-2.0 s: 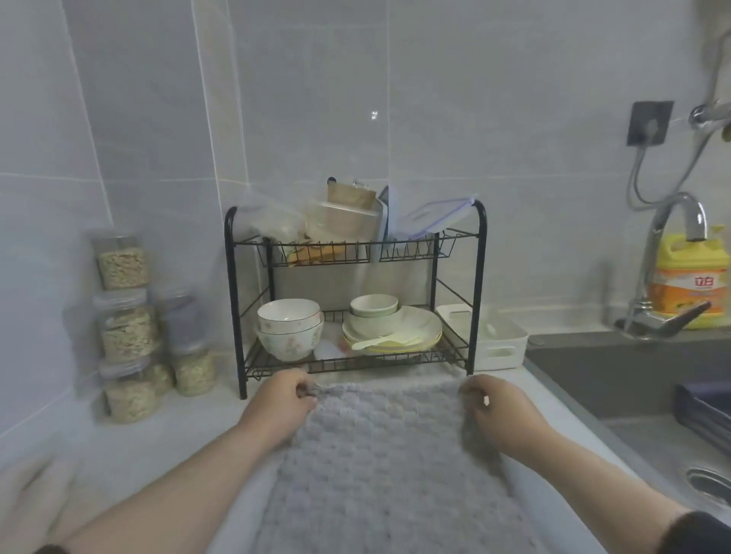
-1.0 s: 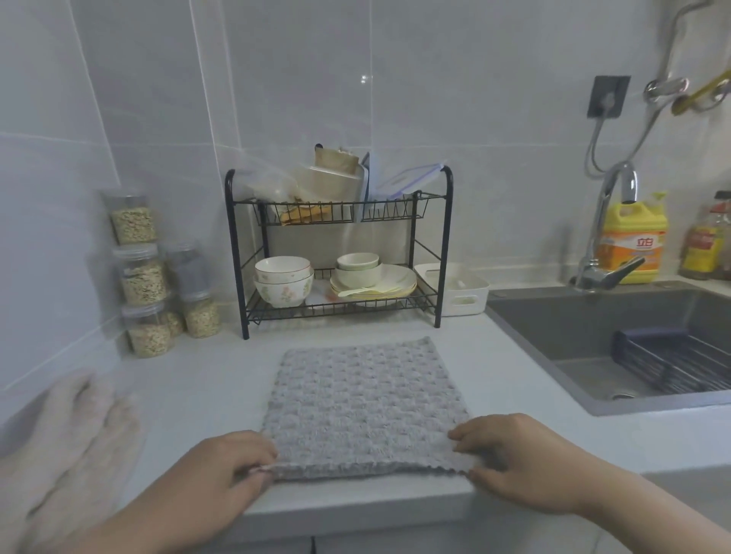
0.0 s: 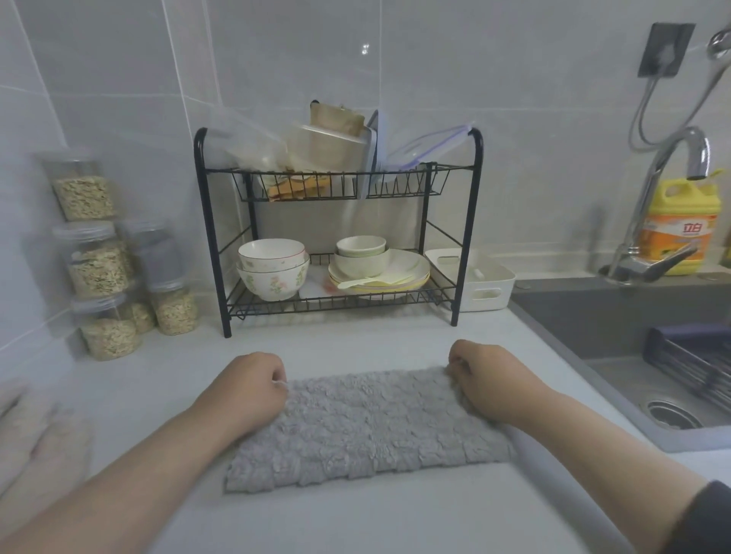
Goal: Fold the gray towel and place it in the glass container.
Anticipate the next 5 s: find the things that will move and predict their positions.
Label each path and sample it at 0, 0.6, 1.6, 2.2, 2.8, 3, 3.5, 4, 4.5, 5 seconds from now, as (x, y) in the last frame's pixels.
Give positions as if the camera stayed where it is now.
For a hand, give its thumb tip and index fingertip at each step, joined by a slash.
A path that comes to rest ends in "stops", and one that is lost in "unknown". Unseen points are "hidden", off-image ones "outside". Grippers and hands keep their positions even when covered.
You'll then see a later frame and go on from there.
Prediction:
gray towel: (368, 428) (371, 417) (369, 411) (378, 406) (354, 427) (343, 426) (340, 411) (355, 420) (347, 416) (345, 417)
left hand: (278, 376)/(282, 388) (293, 370)/(288, 354) (334, 446)/(331, 375) (385, 445)/(386, 429) (330, 325)/(355, 358) (323, 373)/(341, 368) (296, 398)/(299, 348) (337, 435)/(322, 365) (305, 396)/(298, 354) (321, 433)/(336, 388)
right hand: (456, 359)/(457, 369) (457, 354)/(453, 363) (405, 407)/(410, 386) (473, 386)/(472, 382) (333, 320)/(334, 330) (361, 406)/(387, 398) (385, 435)/(366, 402) (422, 441)/(391, 416) (399, 441)/(384, 416) (387, 433)/(361, 416)

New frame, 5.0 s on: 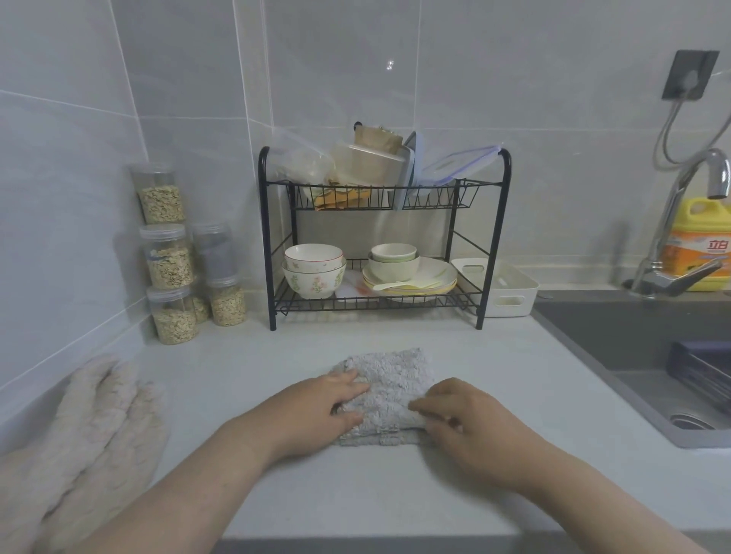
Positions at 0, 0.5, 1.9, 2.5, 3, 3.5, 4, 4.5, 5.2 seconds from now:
gray towel: (385, 397) (381, 399) (401, 246) (479, 83) (725, 12) hidden hidden hidden hidden
left hand: (364, 410)/(375, 374) (366, 431)/(357, 365) (379, 235)/(370, 220) (454, 59)/(445, 53) (658, 7)/outside outside unknown
right hand: (423, 411)/(399, 397) (405, 413)/(404, 362) (429, 229)/(440, 222) (528, 46)/(532, 63) outside unknown

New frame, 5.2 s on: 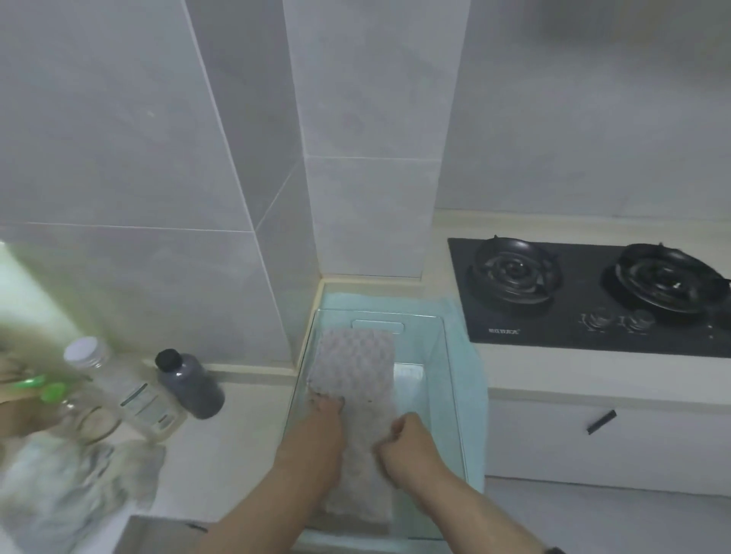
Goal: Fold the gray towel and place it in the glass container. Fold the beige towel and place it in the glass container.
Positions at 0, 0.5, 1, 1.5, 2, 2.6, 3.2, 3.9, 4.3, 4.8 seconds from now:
gray towel: (361, 459) (358, 467) (354, 476) (356, 471) (344, 469) (344, 469) hidden hidden hidden hidden
left hand: (325, 419)/(328, 389) (323, 473)/(319, 404) (319, 474)/(332, 421) (325, 475)/(338, 414) (253, 364)/(254, 329) (211, 529)/(188, 486) unknown
right hand: (382, 444)/(388, 434) (376, 446)/(383, 434) (351, 505)/(364, 417) (343, 483)/(354, 417) (348, 361)/(343, 334) (312, 420)/(294, 402) unknown

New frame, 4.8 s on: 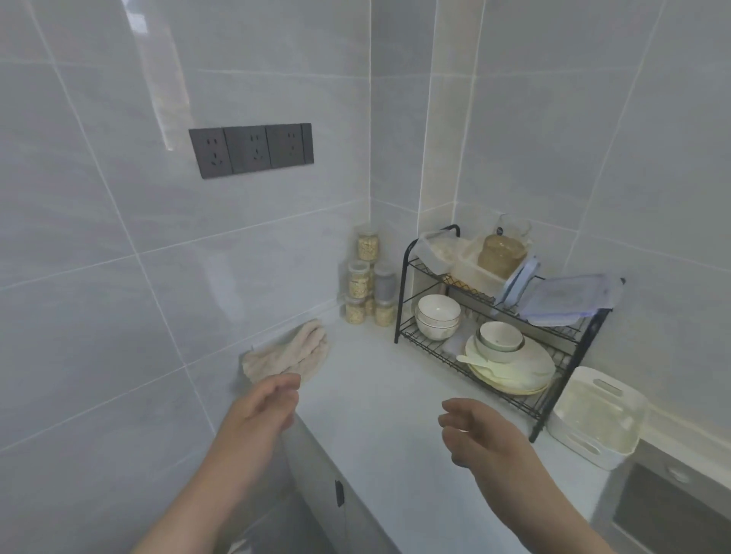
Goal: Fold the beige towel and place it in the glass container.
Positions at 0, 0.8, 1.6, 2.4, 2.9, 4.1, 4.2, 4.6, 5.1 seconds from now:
beige towel: (288, 354) (291, 370) (323, 405) (393, 434) (424, 436) (419, 449) (425, 447) (414, 441) (388, 451)
left hand: (299, 393)/(308, 379) (300, 344)/(302, 342) (332, 363)/(338, 342) (390, 372)/(384, 365) (404, 369)/(407, 363) (409, 376)/(417, 368) (412, 375)/(410, 372) (406, 370)/(404, 366) (350, 408)/(345, 410)
right hand: (444, 433)/(438, 409) (326, 333)/(333, 332) (363, 363)/(359, 362) (457, 423)/(452, 422) (474, 430)/(478, 427) (473, 421)/(484, 414) (484, 425)/(495, 427) (487, 430)/(484, 427) (434, 498)/(425, 496)

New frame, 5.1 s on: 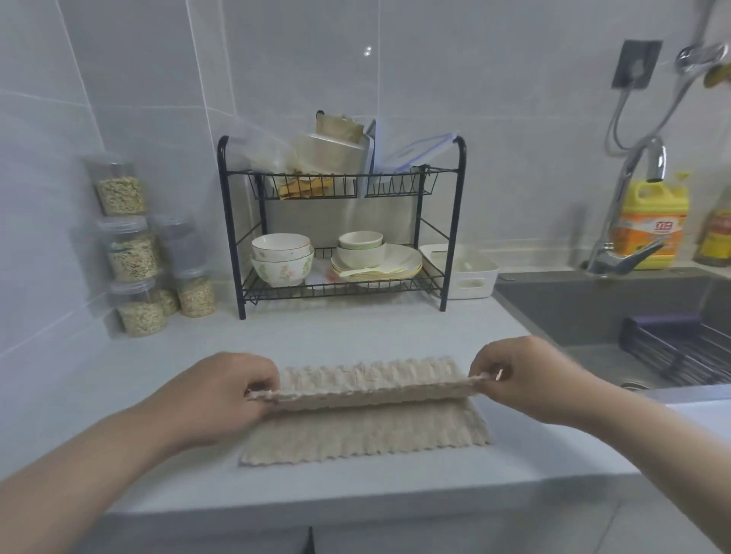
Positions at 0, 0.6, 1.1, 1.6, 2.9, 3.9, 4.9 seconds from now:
beige towel: (365, 409) (367, 414) (384, 415) (391, 401) (322, 403) (318, 414) (308, 360)
left hand: (270, 399)/(268, 402) (259, 459)/(271, 468) (348, 402)/(357, 368) (378, 423)/(380, 372) (295, 378)/(303, 376) (304, 429)/(313, 359) (269, 357)/(301, 356)
right hand: (475, 382)/(471, 385) (482, 443)/(486, 437) (443, 384)/(464, 394) (446, 364)/(452, 343) (353, 365)/(342, 347) (340, 406)/(338, 359) (327, 343)/(339, 304)

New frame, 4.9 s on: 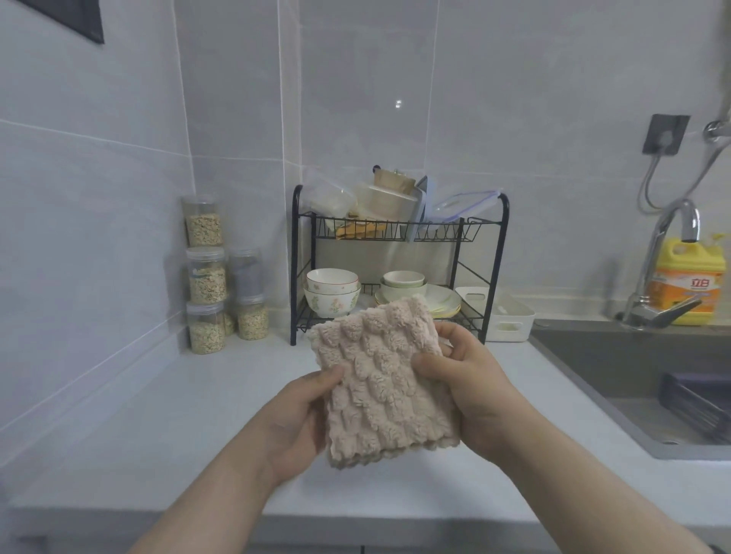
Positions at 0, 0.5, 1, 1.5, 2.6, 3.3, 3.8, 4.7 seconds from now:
beige towel: (385, 383) (426, 364) (464, 267) (588, 176) hidden hidden hidden hidden
left hand: (351, 377)/(377, 379) (395, 346)/(392, 342) (434, 252)/(434, 250) (552, 161)/(552, 163) unknown
right hand: (405, 369)/(411, 336) (456, 346)/(459, 341) (494, 252)/(495, 252) (634, 158)/(637, 157) unknown

